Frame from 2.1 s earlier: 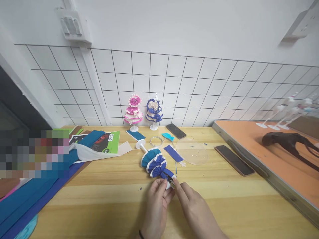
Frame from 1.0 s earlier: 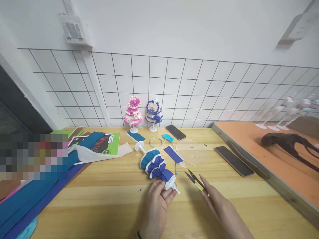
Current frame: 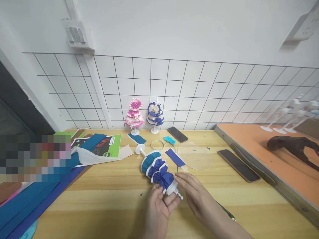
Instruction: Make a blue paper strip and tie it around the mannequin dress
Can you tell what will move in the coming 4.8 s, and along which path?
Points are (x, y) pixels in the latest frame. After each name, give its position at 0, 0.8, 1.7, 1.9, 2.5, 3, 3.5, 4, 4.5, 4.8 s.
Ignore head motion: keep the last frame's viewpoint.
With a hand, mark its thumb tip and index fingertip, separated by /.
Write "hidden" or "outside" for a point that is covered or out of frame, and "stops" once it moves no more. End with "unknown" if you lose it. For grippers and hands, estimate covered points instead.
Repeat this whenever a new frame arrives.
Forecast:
small mannequin in blue and teal tiered dress: (158, 170) (153, 143) (156, 143) (156, 144) (156, 144) (156, 145) stops
small blue paper offcut: hidden (175, 193) (172, 199) (170, 198) (169, 192) hidden hidden hidden hidden hidden
left hand: (163, 186)/(162, 183) (180, 195)/(174, 201) (168, 191)/(168, 184) (167, 190)/(169, 190) (162, 188)/(162, 180) (148, 144)/(147, 140) (153, 129)/(152, 125) (153, 130)/(153, 128) stops
right hand: (189, 190)/(173, 180) (169, 125)/(164, 127) (157, 118)/(154, 118) (158, 121)/(154, 112) (156, 135)/(156, 121) (161, 138)/(162, 120) (163, 130)/(159, 125) (165, 128)/(159, 123) (169, 127)/(160, 124) (167, 129)/(165, 124)

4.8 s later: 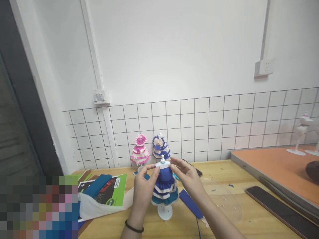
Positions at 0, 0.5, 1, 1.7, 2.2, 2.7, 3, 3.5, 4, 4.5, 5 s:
small mannequin in blue and teal tiered dress: (165, 186) (165, 189) (165, 189) (164, 189) (164, 189) (164, 189) (165, 191) (165, 192) (167, 195) stops
left hand: (160, 168)/(158, 166) (160, 169)/(158, 169) (161, 170)/(159, 170) (159, 170)/(158, 169) (158, 170)/(157, 169) (158, 170)/(157, 171) (157, 172)/(159, 170) (157, 171)/(158, 169) (159, 171)/(160, 170) (161, 171)/(160, 169) (171, 185)/(162, 162)
right hand: (172, 165)/(170, 159) (172, 168)/(171, 168) (173, 167)/(170, 168) (171, 168)/(171, 169) (170, 169)/(170, 168) (171, 169)/(170, 167) (171, 171)/(164, 167) (173, 167)/(164, 165) (171, 168)/(165, 163) stops

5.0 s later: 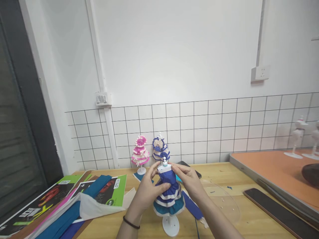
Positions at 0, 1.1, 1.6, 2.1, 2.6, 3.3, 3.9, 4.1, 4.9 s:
left hand: (170, 184)/(162, 162) (168, 189)/(167, 170) (166, 181)/(167, 170) (167, 185)/(168, 173) (167, 185)/(169, 173) (169, 182)/(170, 175) (170, 182)/(171, 175) (169, 183)/(171, 175) (166, 186)/(161, 185)
right hand: (172, 166)/(167, 163) (168, 181)/(161, 175) (166, 181)/(160, 174) (176, 178)/(179, 180) (171, 183)/(175, 185) (170, 182)/(176, 186) (169, 183)/(174, 191) (170, 182)/(172, 190) (173, 182)/(177, 188)

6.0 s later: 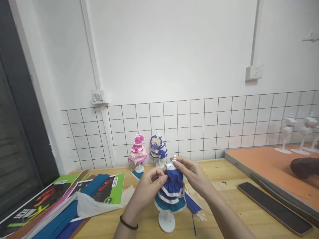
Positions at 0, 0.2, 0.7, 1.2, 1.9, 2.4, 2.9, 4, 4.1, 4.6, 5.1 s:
small mannequin in blue and teal tiered dress: (171, 191) (175, 189) (179, 198) (181, 198) (180, 198) (180, 198) (178, 198) (175, 196) (174, 196) (173, 197) (172, 197)
left hand: (169, 176)/(166, 180) (171, 180)/(171, 179) (171, 181)/(176, 182) (170, 180)/(173, 184) (167, 181)/(172, 184) (167, 180)/(171, 184) (167, 180)/(171, 180) (164, 178)/(169, 171) stops
right hand: (175, 161)/(170, 162) (179, 156)/(176, 161) (176, 161)/(172, 164) (176, 161)/(175, 167) (176, 161)/(176, 168) (176, 161)/(176, 167) (176, 160)/(176, 166) (177, 159)/(175, 165) (177, 159)/(174, 165) (175, 161)/(171, 162) (174, 161)/(170, 162)

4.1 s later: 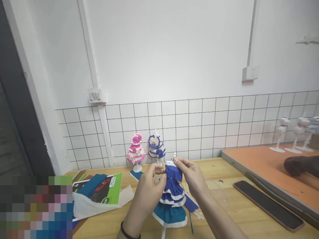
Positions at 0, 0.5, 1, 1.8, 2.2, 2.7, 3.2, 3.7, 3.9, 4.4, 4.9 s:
small mannequin in blue and teal tiered dress: (171, 195) (170, 196) (169, 196) (167, 199) (165, 199) (157, 194) (157, 196) stops
left hand: (164, 174)/(165, 169) (170, 174)/(165, 171) (172, 178)/(164, 170) (172, 180)/(160, 159) (169, 181)/(158, 159) (160, 176)/(151, 157) (159, 178)/(151, 157) (162, 180)/(154, 157) (164, 181)/(155, 158) stops
right hand: (175, 158)/(172, 164) (172, 160)/(168, 161) (172, 160)/(167, 161) (168, 163)/(164, 164) (167, 164)/(161, 160) (160, 175)/(166, 181) (165, 178)/(164, 184) (164, 179)/(164, 185) (161, 179)/(166, 188) (163, 180)/(168, 189) (162, 180)/(168, 184)

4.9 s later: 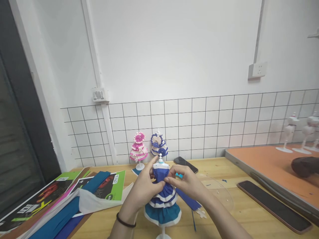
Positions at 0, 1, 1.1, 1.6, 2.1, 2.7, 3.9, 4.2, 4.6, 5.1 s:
left hand: (166, 181)/(158, 156) (159, 175)/(154, 156) (158, 175)/(153, 156) (162, 178)/(157, 157) (159, 179)/(155, 159) (161, 179)/(156, 159) (163, 185)/(156, 157) (164, 182)/(156, 156) (162, 186)/(154, 156) (163, 188)/(156, 158)
right hand: (166, 178)/(171, 182) (167, 176)/(170, 181) (166, 176)/(170, 181) (165, 177)/(171, 180) (163, 176)/(169, 181) (163, 178)/(168, 181) (163, 181)/(171, 179) (164, 182)/(170, 180) (165, 188)/(169, 182) (164, 184)/(170, 184)

